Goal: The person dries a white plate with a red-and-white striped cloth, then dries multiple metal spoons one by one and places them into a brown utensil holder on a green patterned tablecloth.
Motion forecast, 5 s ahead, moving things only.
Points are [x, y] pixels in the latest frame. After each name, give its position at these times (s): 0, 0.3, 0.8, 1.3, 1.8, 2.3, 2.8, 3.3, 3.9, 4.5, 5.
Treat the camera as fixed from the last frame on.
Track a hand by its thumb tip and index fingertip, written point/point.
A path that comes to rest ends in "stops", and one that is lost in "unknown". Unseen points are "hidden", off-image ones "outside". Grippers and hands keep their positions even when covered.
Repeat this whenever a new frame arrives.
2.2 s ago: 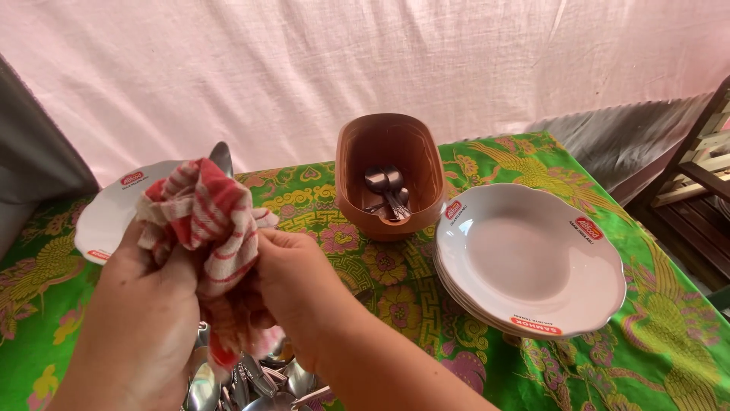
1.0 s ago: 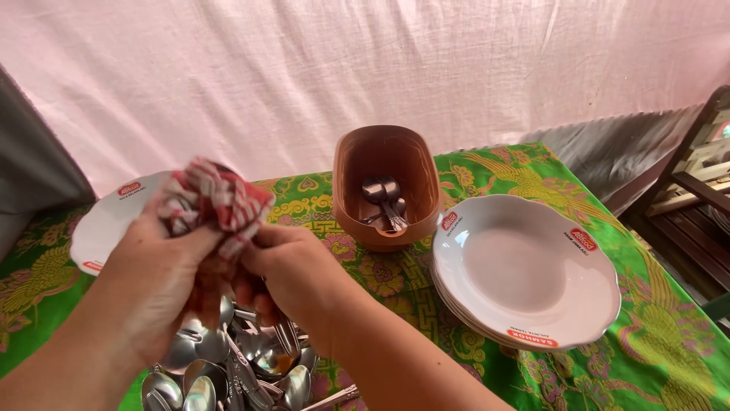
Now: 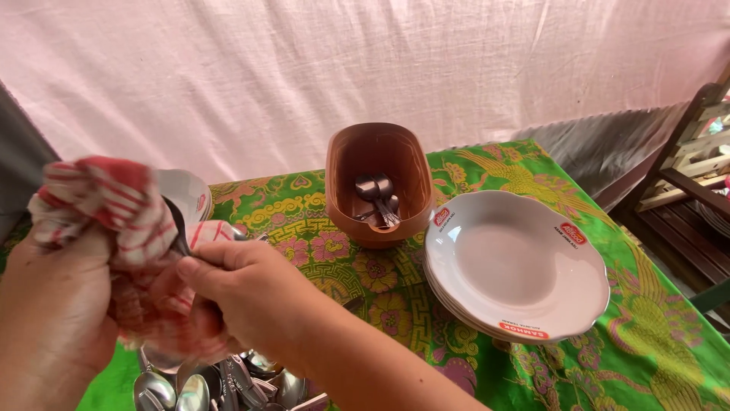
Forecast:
red-and-white striped cloth: [125, 234] [143, 234] [142, 261] [150, 293] [125, 247] [106, 214] [154, 198] [192, 228] [70, 216] [169, 176] [170, 226]
metal spoon: [182, 245] [193, 251] [209, 260] [226, 269] [205, 241] [175, 244] hidden hidden [109, 289] [213, 244] [170, 314]
left hand: [127, 219]/[130, 188] [148, 223]/[141, 201] [126, 270]/[133, 208] [169, 301]/[188, 266] [123, 237]/[150, 215] [107, 199]/[104, 186] [157, 195]/[149, 189] [194, 225]/[216, 241] [70, 183]/[107, 159] [121, 130]/[173, 135] [188, 219]/[184, 203]
right hand: [190, 265]/[173, 288] [183, 282]/[166, 312] [243, 275]/[241, 310] [259, 286]/[254, 302] [225, 252]/[228, 291] [187, 263]/[182, 308] [190, 268]/[175, 299] [198, 273]/[179, 310] [137, 282]/[130, 325] [221, 244]/[229, 284] [246, 262]/[241, 283]

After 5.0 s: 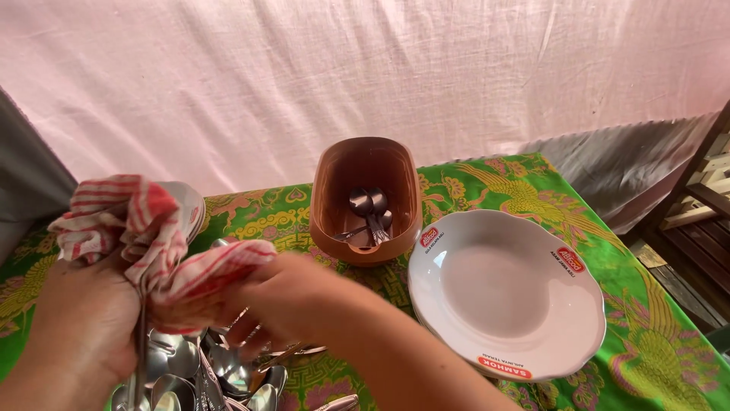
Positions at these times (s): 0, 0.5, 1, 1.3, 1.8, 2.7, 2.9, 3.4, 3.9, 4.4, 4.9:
red-and-white striped cloth: [148, 249] [255, 308] [236, 322] [241, 268] [249, 275] [250, 302] [254, 337] [257, 334] [198, 249] [191, 270] [198, 266]
metal spoon: [141, 337] [280, 235] [298, 228] [276, 225] [285, 215] [260, 236] [299, 239] [301, 248] hidden hidden hidden
left hand: [166, 243]/[165, 226] [232, 312]/[241, 271] [223, 326]/[238, 276] [221, 275]/[241, 235] [229, 271]/[244, 258] [238, 302]/[254, 283] [242, 344]/[259, 310] [238, 331]/[255, 304] [222, 260]/[211, 223] [183, 289]/[174, 261] [186, 283]/[182, 260]
right hand: [216, 289]/[212, 309] [308, 218]/[294, 205] [335, 202]/[331, 188] [279, 225]/[275, 220] [320, 212]/[306, 194] [281, 239]/[282, 223] [311, 223]/[315, 205] [320, 226]/[304, 226] [204, 315]/[180, 313] [207, 310]/[195, 318] [213, 312]/[200, 316]

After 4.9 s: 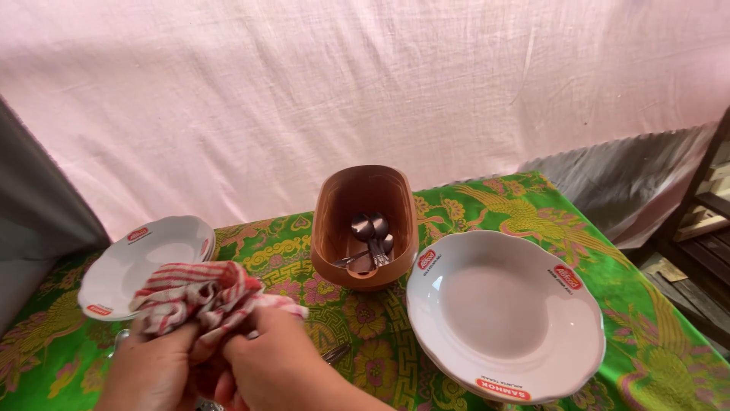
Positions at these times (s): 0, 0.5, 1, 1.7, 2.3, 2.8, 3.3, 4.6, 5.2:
red-and-white striped cloth: [209, 300] [237, 312] [229, 292] [205, 292] [239, 286] [220, 301] [139, 293] [178, 378] [177, 340]
metal spoon: hidden hidden hidden [234, 324] hidden hidden [286, 261] [377, 239] [377, 239]
left hand: [197, 318]/[194, 295] [234, 320]/[223, 295] [224, 303]/[224, 284] [204, 309]/[209, 299] [250, 300]/[253, 272] [237, 307]/[242, 288] [137, 274]/[164, 270] [167, 386]/[168, 368] [157, 350]/[157, 322]
right hand: [223, 345]/[211, 350] [259, 344]/[248, 353] [247, 331]/[241, 346] [242, 334]/[241, 347] [265, 316]/[260, 325] [261, 323]/[257, 338] [285, 272]/[283, 285] [243, 329]/[239, 332] [225, 363]/[225, 360]

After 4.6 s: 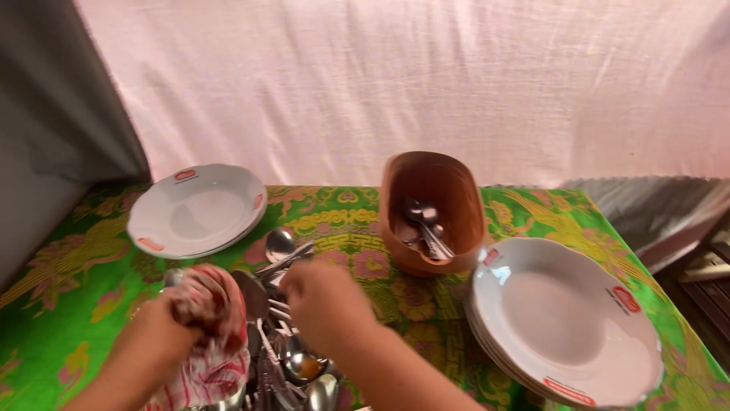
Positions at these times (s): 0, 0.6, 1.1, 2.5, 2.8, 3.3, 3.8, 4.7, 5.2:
red-and-white striped cloth: [209, 325] [219, 289] [209, 247] [243, 271] [252, 240] [238, 263] [218, 274] [202, 200] [238, 198]
metal spoon: hidden [253, 327] [274, 283] hidden hidden hidden hidden [258, 273] [284, 250]
left hand: [199, 332]/[200, 314] [200, 295]/[201, 267] [193, 256]/[201, 210] [234, 284]/[239, 266] [252, 275]/[247, 259] [264, 290]/[272, 280] [234, 293]/[239, 268] [233, 217]/[239, 209] [262, 214]/[263, 213]
right hand: [298, 293]/[291, 294] [269, 323]/[268, 319] [257, 281]/[250, 266] [281, 314]/[265, 309] [287, 312]/[279, 319] [291, 309]/[274, 314] [259, 326]/[254, 335] [266, 285]/[260, 314] [292, 262]/[279, 274]

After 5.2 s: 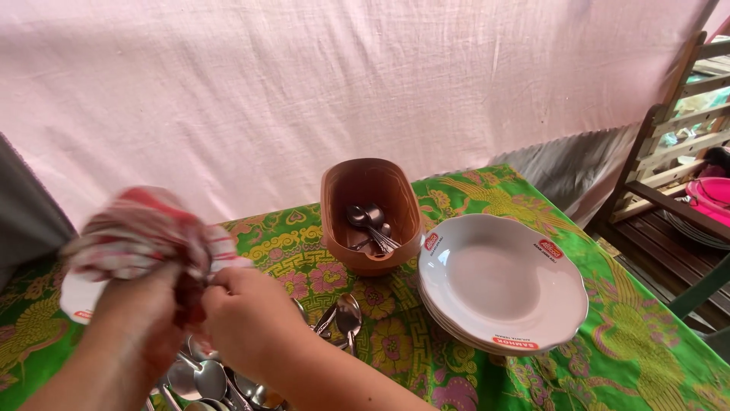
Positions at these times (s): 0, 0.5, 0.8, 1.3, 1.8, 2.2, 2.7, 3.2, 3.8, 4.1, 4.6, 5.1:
red-and-white striped cloth: [154, 245] [183, 241] [131, 238] [148, 236] [172, 267] [145, 227] [174, 256] [159, 251] [107, 246] [186, 264] [171, 262] [157, 263]
metal spoon: [208, 285] [200, 290] [196, 292] [214, 296] [235, 301] [256, 305] hidden hidden [182, 303] [197, 299] [220, 293] [227, 291]
left hand: [185, 255]/[187, 254] [200, 272]/[203, 255] [166, 258]/[169, 255] [174, 273]/[172, 258] [188, 303]/[198, 280] [174, 270]/[191, 228] [186, 298]/[211, 280] [173, 291]/[187, 290] [162, 266]/[162, 280] [198, 289]/[208, 267] [184, 269]/[191, 269] [193, 271]/[205, 283]
right hand: [217, 295]/[209, 311] [227, 284]/[211, 303] [207, 306]/[194, 331] [209, 294]/[205, 314] [211, 304]/[203, 320] [222, 262]/[221, 279] [223, 294]/[208, 305] [202, 302]/[180, 310] [195, 322]/[194, 356] [232, 306]/[218, 323] [225, 306]/[219, 334] [233, 302]/[231, 338]

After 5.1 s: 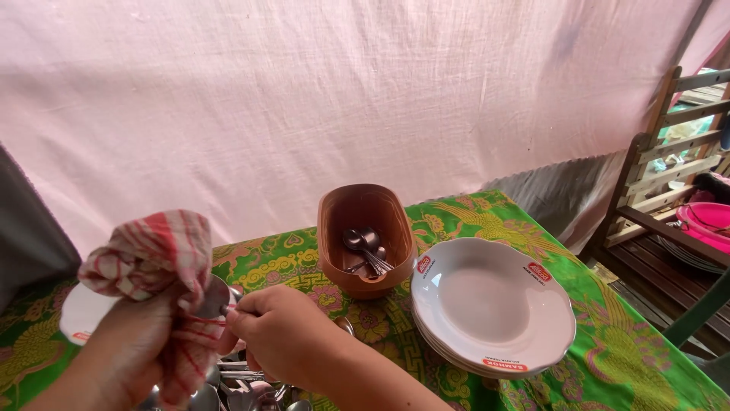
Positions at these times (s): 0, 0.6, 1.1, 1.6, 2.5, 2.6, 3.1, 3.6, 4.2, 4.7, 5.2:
red-and-white striped cloth: [160, 280] [209, 298] [184, 301] [147, 297] [191, 275] [212, 283] [207, 306] [206, 312] [199, 301] [162, 287] [99, 282]
metal spoon: [228, 308] hidden hidden [213, 334] hidden hidden hidden hidden hidden hidden [157, 333]
left hand: [195, 288]/[205, 301] [200, 325]/[208, 314] [192, 309]/[204, 301] [184, 304]/[197, 316] [192, 281]/[191, 267] [211, 294]/[209, 275] [208, 311]/[215, 294] [206, 319]/[215, 305] [192, 310]/[201, 303] [162, 306]/[161, 297] [104, 274]/[119, 268]
right hand: [234, 319]/[230, 355] [232, 327]/[217, 343] [228, 334]/[220, 359] [225, 341]/[225, 373] [251, 319]/[248, 342] [267, 317]/[257, 331] [247, 323]/[240, 336] [236, 333]/[233, 353] [259, 295]/[263, 302] [230, 311]/[229, 309] [196, 332]/[184, 329]

